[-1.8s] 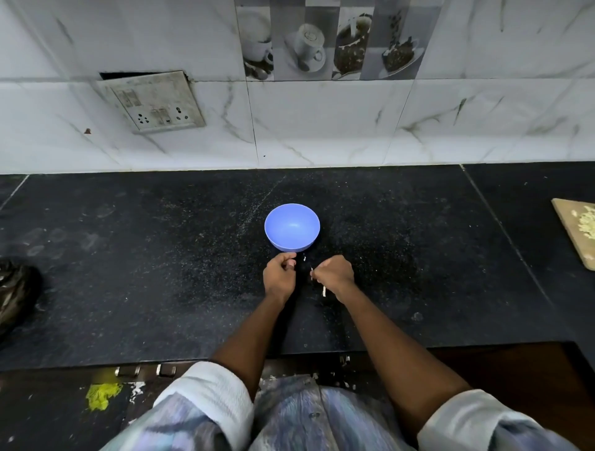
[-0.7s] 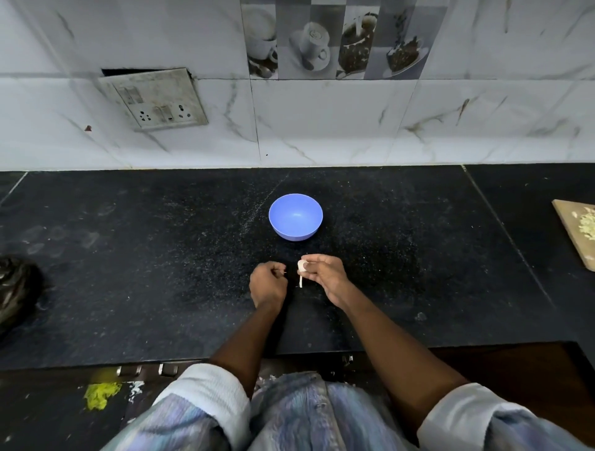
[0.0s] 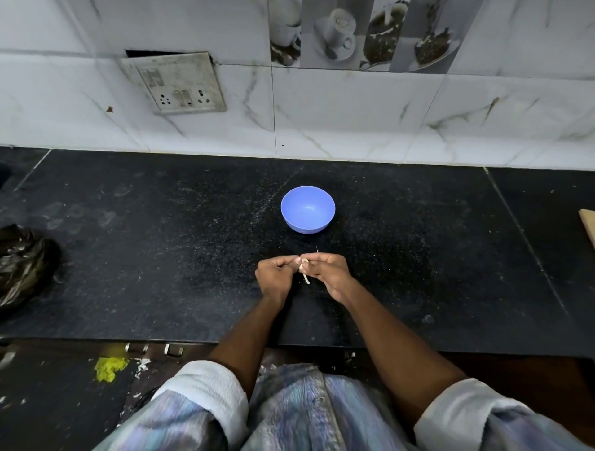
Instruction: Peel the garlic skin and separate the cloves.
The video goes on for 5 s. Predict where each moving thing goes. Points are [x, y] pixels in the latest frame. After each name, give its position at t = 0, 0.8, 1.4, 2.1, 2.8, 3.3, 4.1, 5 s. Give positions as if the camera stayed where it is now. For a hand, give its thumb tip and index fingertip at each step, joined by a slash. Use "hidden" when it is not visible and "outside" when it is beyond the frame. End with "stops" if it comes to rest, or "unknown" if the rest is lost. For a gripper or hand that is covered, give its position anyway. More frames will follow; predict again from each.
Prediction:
white garlic bulb: [303, 266] [304, 268] [292, 261] [286, 256] [297, 257] [300, 255] [292, 257] [294, 260]
left hand: [298, 261]/[299, 259] [294, 262]/[299, 260] [268, 265]/[275, 258] [282, 255]/[281, 250] [293, 256]/[293, 250] [289, 256]/[297, 250] [292, 254]/[289, 252] [290, 254]/[289, 254]
right hand: [302, 267]/[301, 260] [300, 267]/[299, 265] [292, 262]/[289, 256] [287, 259]/[286, 252] [296, 257]/[294, 250] [301, 257]/[298, 249] [292, 258]/[288, 251] [293, 266]/[291, 256]

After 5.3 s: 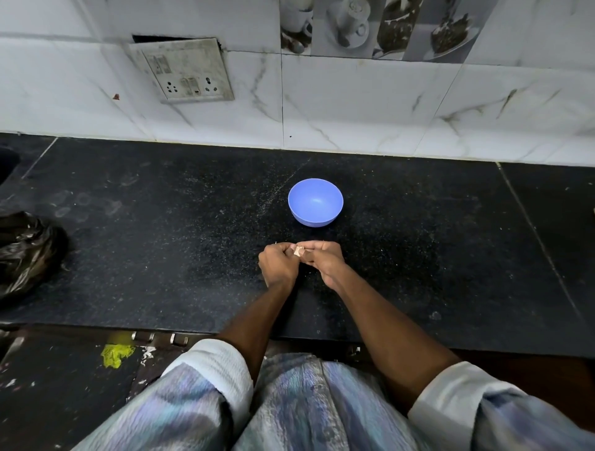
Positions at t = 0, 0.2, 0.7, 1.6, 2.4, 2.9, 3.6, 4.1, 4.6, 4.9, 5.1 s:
white garlic bulb: [299, 251] [301, 247] [297, 250] [307, 251] [310, 249] [306, 249] [313, 252] stops
left hand: [290, 248]/[294, 248] [289, 248]/[295, 246] [266, 250]/[280, 241] [298, 247]/[298, 244] [294, 251]/[297, 245] [299, 246]/[296, 241] [304, 249]/[307, 246] [301, 251]/[307, 245] [307, 248]/[305, 244] [304, 247]/[304, 245] [301, 249]/[306, 246]
right hand: [296, 254]/[296, 247] [300, 253]/[299, 244] [297, 255]/[296, 245] [307, 257]/[307, 249] [311, 253]/[312, 249] [303, 253]/[305, 248] [314, 257]/[316, 250] [311, 255]/[311, 249] [307, 252]/[306, 247] [309, 252]/[310, 246] [314, 254]/[312, 248]

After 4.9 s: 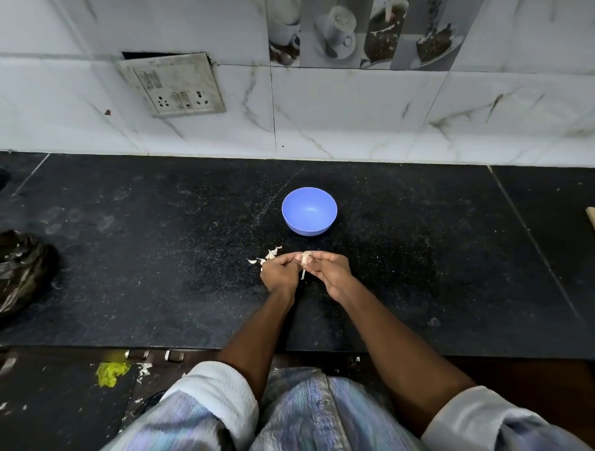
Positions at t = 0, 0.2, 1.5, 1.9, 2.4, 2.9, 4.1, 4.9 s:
left hand: [299, 257]/[299, 254] [297, 258]/[302, 256] [313, 255]/[311, 251] [306, 256]/[309, 255] [301, 262]/[307, 259] [307, 261]/[306, 252] stops
right hand: [305, 261]/[305, 256] [310, 263]/[307, 258] [312, 260]/[313, 254] [310, 266]/[311, 260] [306, 267]/[308, 261] [313, 261]/[311, 250] [317, 264]/[310, 250] [312, 258]/[310, 247]

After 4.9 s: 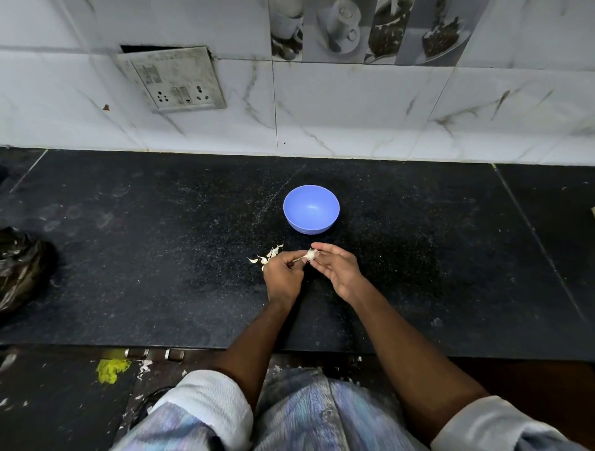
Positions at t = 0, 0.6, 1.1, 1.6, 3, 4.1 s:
left hand: [304, 261]/[306, 253] [304, 257]/[304, 250] [310, 260]/[307, 250] [308, 257]/[306, 252] [306, 256]/[309, 255] [296, 252]/[307, 272]
right hand: [314, 257]/[312, 246] [311, 258]/[309, 251] [309, 266]/[307, 258] [310, 258]/[306, 255] [311, 247]/[309, 255] [308, 251]/[309, 263]

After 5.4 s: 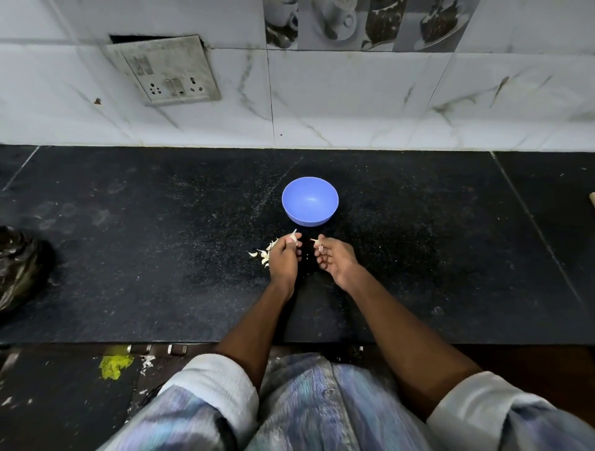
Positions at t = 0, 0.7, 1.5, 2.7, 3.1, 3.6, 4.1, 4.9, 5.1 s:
white garlic bulb: [296, 241] [305, 247] [307, 249] [305, 251] [303, 250] [301, 249] [306, 250] [304, 247] [307, 240]
left hand: [291, 242]/[301, 238] [304, 255]/[307, 246] [305, 250]/[306, 247] [298, 247]/[299, 247] stops
right hand: [317, 240]/[314, 248] [316, 245]/[312, 243] [311, 251]/[307, 249] [305, 254]/[304, 249] [307, 254]/[304, 249] [300, 251]/[299, 248] [302, 258]/[303, 248] [304, 249]/[303, 243] [308, 245]/[309, 239]

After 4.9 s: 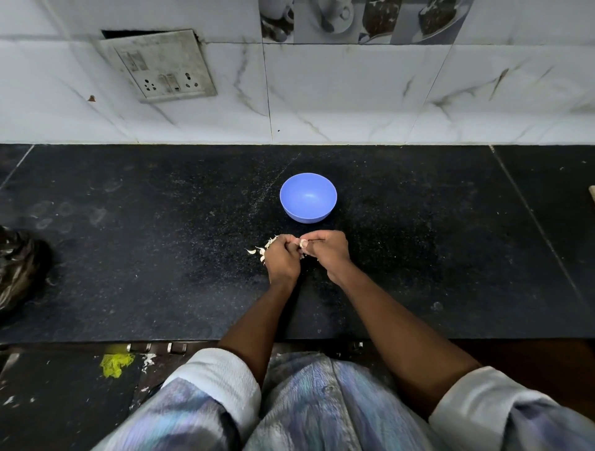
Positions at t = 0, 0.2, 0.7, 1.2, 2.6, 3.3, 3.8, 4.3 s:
left hand: [292, 244]/[299, 245] [293, 242]/[301, 243] [303, 242]/[308, 240] [304, 246]/[306, 239] [301, 248]/[303, 242] [296, 249]/[298, 243] [302, 247]/[299, 245] [291, 251]/[298, 248]

